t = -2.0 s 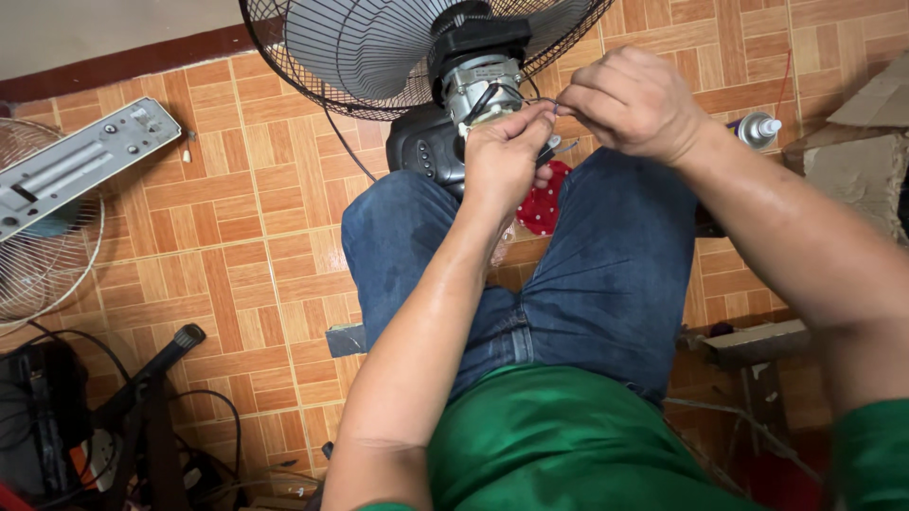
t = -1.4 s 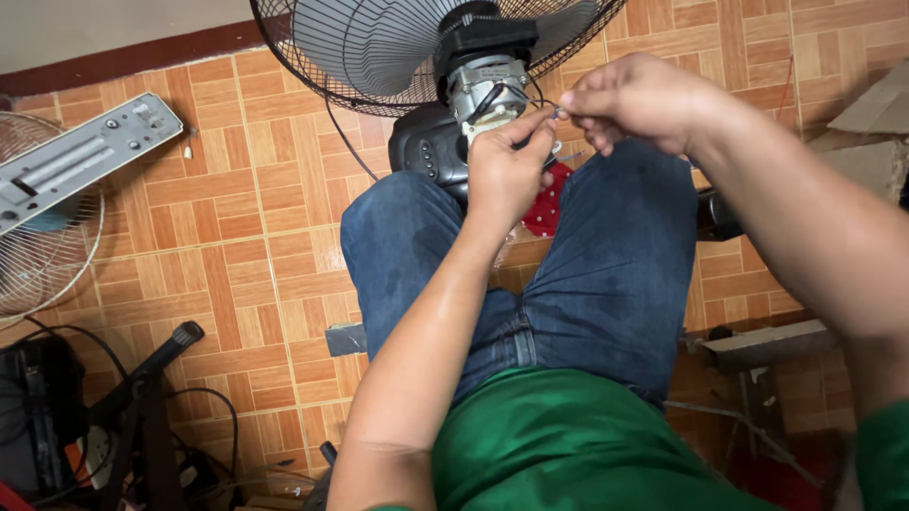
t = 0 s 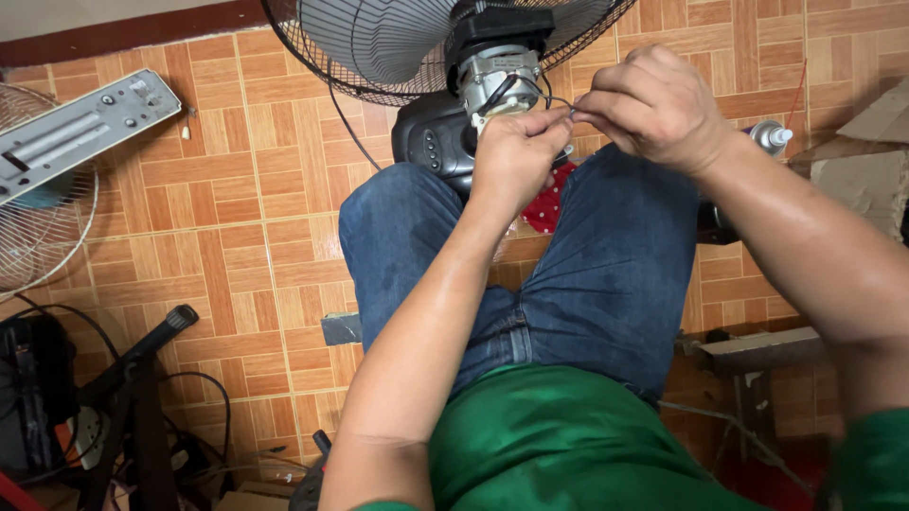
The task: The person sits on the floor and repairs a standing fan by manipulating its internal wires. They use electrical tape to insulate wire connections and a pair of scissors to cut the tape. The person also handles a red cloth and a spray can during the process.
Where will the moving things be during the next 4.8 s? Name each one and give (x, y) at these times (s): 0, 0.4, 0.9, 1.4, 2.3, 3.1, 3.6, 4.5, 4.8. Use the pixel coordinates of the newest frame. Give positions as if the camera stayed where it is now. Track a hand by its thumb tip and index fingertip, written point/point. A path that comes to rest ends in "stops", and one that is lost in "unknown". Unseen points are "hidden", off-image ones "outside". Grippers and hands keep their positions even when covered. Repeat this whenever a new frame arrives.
right hand: (580, 120)/(585, 100) (592, 113)/(596, 101) (583, 115)/(578, 102) (583, 119)/(589, 110) (580, 119)/(586, 107) (590, 112)/(586, 118) (595, 123)/(588, 109) (586, 134)/(597, 121) (577, 135)/(587, 127)

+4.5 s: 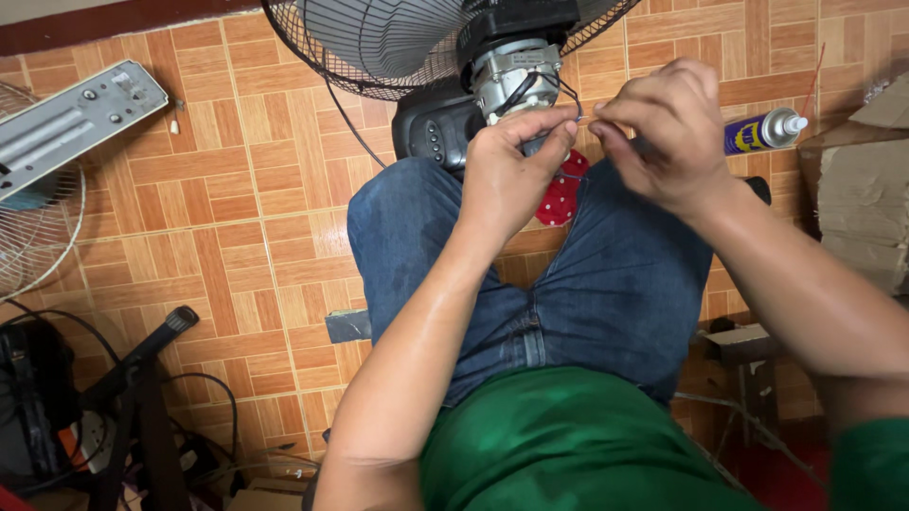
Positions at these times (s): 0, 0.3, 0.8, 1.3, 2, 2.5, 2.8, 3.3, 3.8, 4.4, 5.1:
thin black fan motor wires: (571, 91) (570, 94) (567, 91) (564, 92) (555, 69) stops
red polka-dot cloth: (560, 192) (560, 192) (560, 192) (560, 192) (560, 192) (560, 192) (560, 192) (563, 165) (597, 167) (561, 155) (578, 193)
left hand: (572, 127)/(571, 108) (572, 128)/(574, 109) (566, 142)/(568, 118) (554, 126)/(552, 115) (551, 157)/(528, 99) (543, 180)/(523, 133) (548, 188)/(542, 167) (563, 174)/(558, 168) (561, 143)/(572, 160) (563, 131)/(578, 138) (572, 162)/(570, 157)
right hand: (592, 124)/(605, 111) (583, 126)/(595, 117) (582, 139)/(583, 125) (586, 150)/(573, 136) (603, 137)/(592, 124) (628, 128)/(618, 109) (712, 105)/(706, 86) (614, 175)/(621, 158) (594, 164)/(596, 150) (564, 155)/(565, 147) (617, 129)/(632, 114)

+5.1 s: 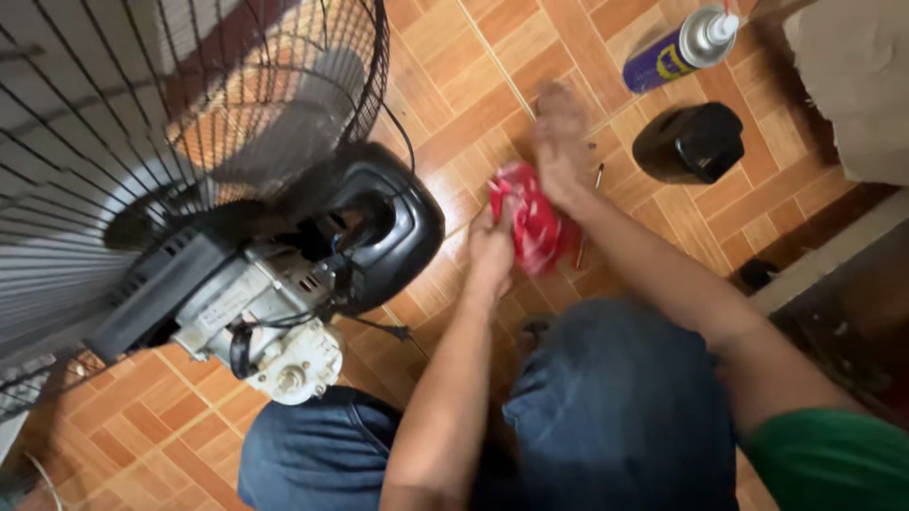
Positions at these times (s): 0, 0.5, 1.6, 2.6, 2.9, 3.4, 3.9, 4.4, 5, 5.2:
red polka-dot cloth: (528, 216) (514, 273) stops
black electrical tape roll: (549, 94) (539, 95) outside hidden hidden hidden hidden hidden hidden hidden
left hand: (501, 193)/(499, 177) (507, 173)/(481, 143) unknown
right hand: (535, 120)/(545, 85) (560, 121)/(557, 101) unknown

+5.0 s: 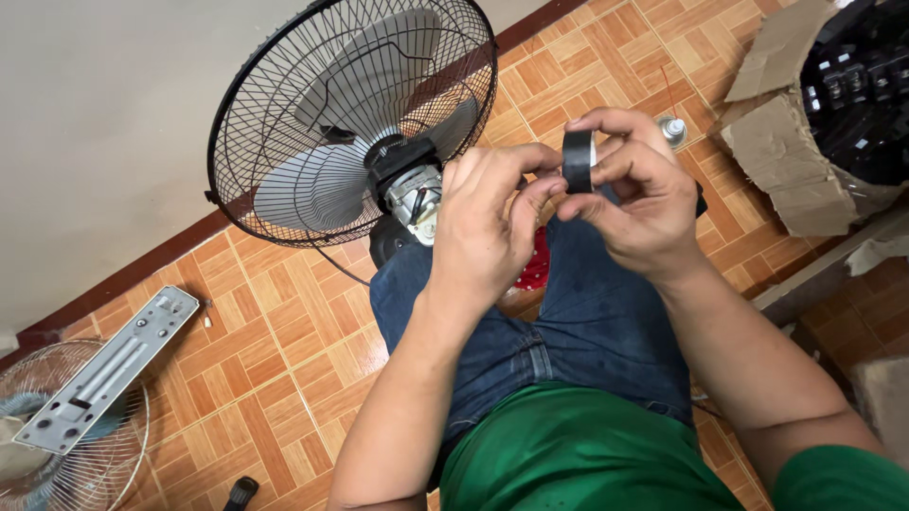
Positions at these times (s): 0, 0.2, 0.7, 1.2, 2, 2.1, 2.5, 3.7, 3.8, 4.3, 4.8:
black electrical tape roll: (578, 160) (579, 155) (586, 152) (590, 152) (573, 150) (567, 155) (572, 155) (451, 271) (454, 269) (428, 288) (451, 286)
left hand: (556, 182)/(550, 165) (558, 182)/(552, 165) (553, 175)/(549, 168) (559, 175)/(542, 160) (561, 193)/(548, 179) (554, 192)/(539, 177) (534, 180)/(524, 173) (438, 263)/(392, 260) (441, 281)/(393, 266) (419, 362)/(410, 355) (420, 321)/(412, 309)
right hand: (559, 211)/(587, 181) (552, 203)/(589, 177) (545, 191)/(588, 175) (552, 186)/(592, 174) (564, 175)/(585, 162) (559, 176)/(579, 166) (558, 165)/(573, 161) (447, 294)/(453, 282) (443, 286)/(453, 279) (425, 311)/(432, 298) (471, 315)/(449, 294)

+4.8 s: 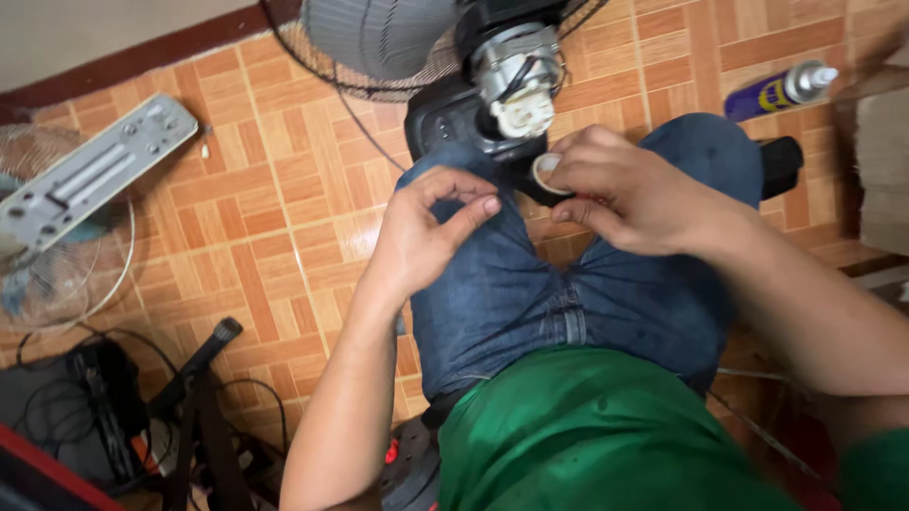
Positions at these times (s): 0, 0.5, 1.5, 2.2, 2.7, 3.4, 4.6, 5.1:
black electrical tape roll: (550, 176) (614, 167) hidden hidden hidden outside hidden hidden
left hand: (494, 209)/(486, 192) (540, 175)/(531, 170) unknown
right hand: (561, 219)/(545, 186) (610, 214)/(604, 184) unknown

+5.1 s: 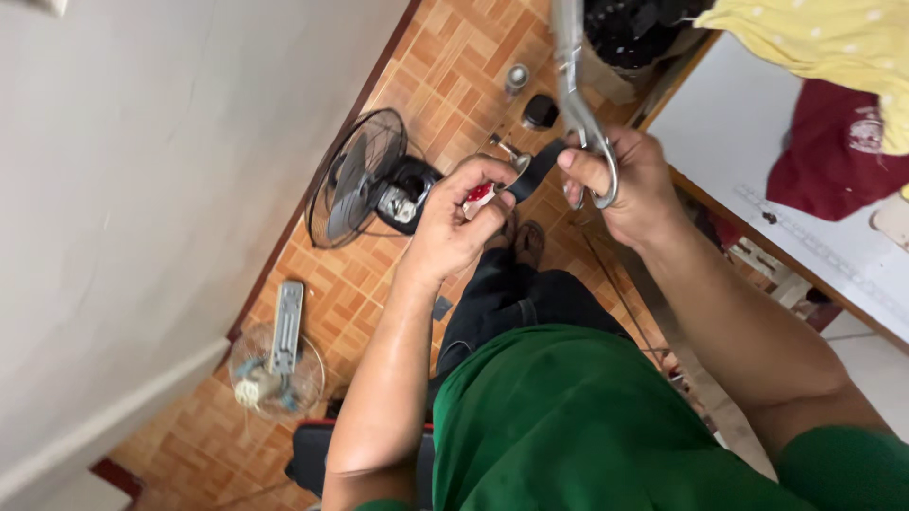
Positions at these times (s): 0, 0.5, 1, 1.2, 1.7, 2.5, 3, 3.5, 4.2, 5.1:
black electrical tape roll: (514, 180) (492, 196) (472, 234) (461, 237) (455, 227) (452, 238) (454, 234) stops
large silver scissors: (575, 102) (472, 88) (405, 104) (492, 115) (529, 216) (517, 218) (508, 213) (505, 211) stops
left hand: (509, 200)/(512, 181) (496, 207)/(493, 170) (467, 210)/(469, 192) (454, 214)/(457, 193) (455, 210)/(455, 181) (460, 217)/(458, 190) (452, 196)/(454, 190) (449, 192)/(452, 189) (454, 192)/(460, 187) (455, 197)/(461, 189)
right hand: (566, 156)/(568, 150) (527, 155)/(533, 146) (488, 150)/(490, 143) (565, 167)/(551, 156) (620, 267)/(588, 241) (603, 244)/(583, 234) (594, 237)/(577, 230) (588, 239)/(571, 231) (581, 247)/(564, 239) (578, 242)/(569, 242)

